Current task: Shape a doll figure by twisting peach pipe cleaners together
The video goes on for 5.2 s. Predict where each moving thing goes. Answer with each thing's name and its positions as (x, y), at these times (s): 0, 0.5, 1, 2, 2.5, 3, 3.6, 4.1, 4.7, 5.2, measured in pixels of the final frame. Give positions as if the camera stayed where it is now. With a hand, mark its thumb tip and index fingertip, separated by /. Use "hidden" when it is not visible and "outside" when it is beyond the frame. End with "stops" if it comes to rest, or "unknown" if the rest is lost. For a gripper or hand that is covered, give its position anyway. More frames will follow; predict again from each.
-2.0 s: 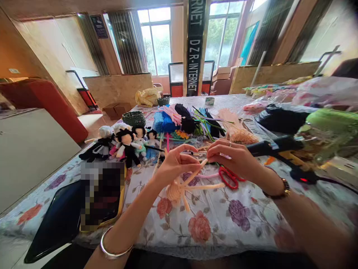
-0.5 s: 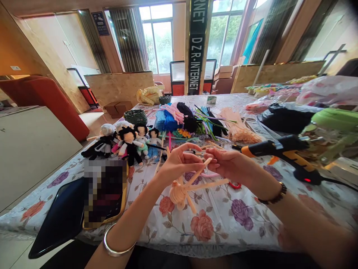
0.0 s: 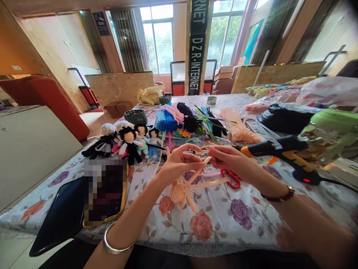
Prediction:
peach pipe cleaner doll figure: (184, 188) (186, 187) (186, 186) (185, 185) (185, 185) (186, 184) (186, 178) stops
left hand: (205, 165)/(201, 153) (203, 159)/(200, 152) (202, 155)/(200, 152) (201, 157)/(196, 152) (203, 160)/(197, 151) (195, 149)/(192, 148) (193, 145)/(199, 151) (206, 160)/(209, 160) (206, 161)/(202, 160) (203, 165)/(199, 166)
right hand: (209, 148)/(214, 162) (207, 151)/(217, 164) (206, 151)/(215, 164) (206, 152)/(213, 164) (206, 153)/(210, 163) (206, 152)/(209, 160) (207, 151)/(203, 150) (204, 159)/(201, 158) (206, 154)/(203, 160) (202, 165)/(204, 173)

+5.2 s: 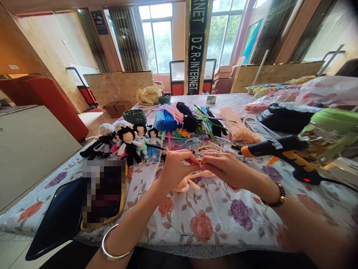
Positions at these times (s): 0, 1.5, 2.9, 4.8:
peach pipe cleaner doll figure: (185, 182) (185, 180) (185, 181) (185, 171)
left hand: (203, 165)/(199, 167) (198, 157)/(201, 158) (196, 156)/(197, 159) (139, 96)/(129, 99)
right hand: (202, 166)/(204, 173) (204, 154)/(200, 156) (207, 148)/(197, 160) (206, 149)/(206, 158)

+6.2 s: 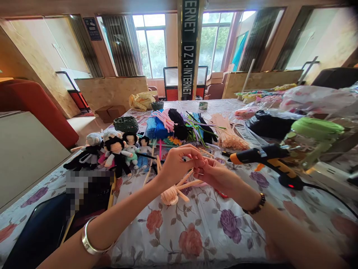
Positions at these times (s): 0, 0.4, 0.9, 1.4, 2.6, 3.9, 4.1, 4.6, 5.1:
peach pipe cleaner doll figure: (175, 191) (173, 191) (174, 190) (175, 190) (185, 200) (193, 159) (194, 160) (199, 164) (199, 165)
left hand: (202, 162)/(203, 165) (198, 163)/(197, 165) (152, 116)/(147, 116) unknown
right hand: (204, 164)/(197, 165) (200, 166)/(194, 170) (194, 170)/(194, 177) (195, 164)/(194, 172) (197, 161)/(191, 161) (200, 157)/(195, 158) (198, 160)/(195, 160) (200, 159)/(197, 161) (199, 161)/(199, 166)

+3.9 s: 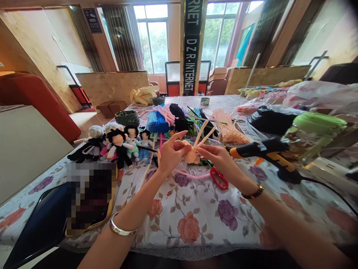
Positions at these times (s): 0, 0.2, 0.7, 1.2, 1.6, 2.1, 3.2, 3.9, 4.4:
left hand: (192, 145)/(190, 135) (192, 144)/(191, 144) (197, 150)/(195, 148) (200, 155)/(194, 148) (203, 153)/(199, 150) (194, 146)/(194, 146) (196, 145)/(197, 147) (197, 149)/(190, 157) (192, 144)/(187, 152)
right hand: (200, 149)/(194, 150) (198, 152)/(195, 152) (200, 150)/(196, 153) (198, 153)/(198, 157) (202, 147)/(197, 151) (201, 146)/(201, 151) (200, 148)/(200, 154) (204, 144)/(201, 143) (204, 146)/(203, 147)

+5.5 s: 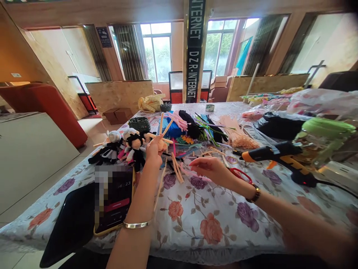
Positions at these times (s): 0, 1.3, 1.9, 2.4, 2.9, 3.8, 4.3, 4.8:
peach pipe cleaner doll figure: (161, 142) (160, 142) (164, 141) (178, 150) (178, 152) (169, 151) stops
long cream-white pipe cleaner: (162, 180) (178, 184) (195, 142) (197, 143) (199, 144) (198, 146) (192, 149) (190, 148)
left hand: (164, 135)/(161, 138) (161, 135)/(161, 138) (167, 135)/(167, 138) (189, 146)/(186, 150) (190, 154)/(182, 151) (178, 156)/(172, 153) (180, 155)/(172, 153) (179, 153)/(173, 152)
right hand: (193, 169)/(189, 169) (177, 166)/(171, 170) (204, 140)/(204, 141) (205, 135)/(207, 136) (207, 133)/(209, 133) unknown

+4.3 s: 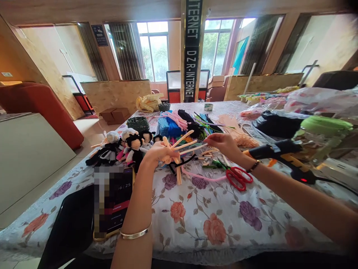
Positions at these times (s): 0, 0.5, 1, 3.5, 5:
peach pipe cleaner doll figure: (169, 152) (169, 151) (169, 151) (178, 153) (184, 144)
long cream-white pipe cleaner: (193, 149) (191, 148) (191, 144) hidden (200, 143)
left hand: (181, 155)/(173, 153) (181, 153)/(174, 151) (180, 152)/(172, 150) (182, 147)/(180, 147) (188, 135)/(184, 142)
right hand: (205, 141)/(207, 142) (202, 142)/(202, 144) (202, 140)/(204, 141) (131, 113)/(133, 110) (213, 141)/(208, 141)

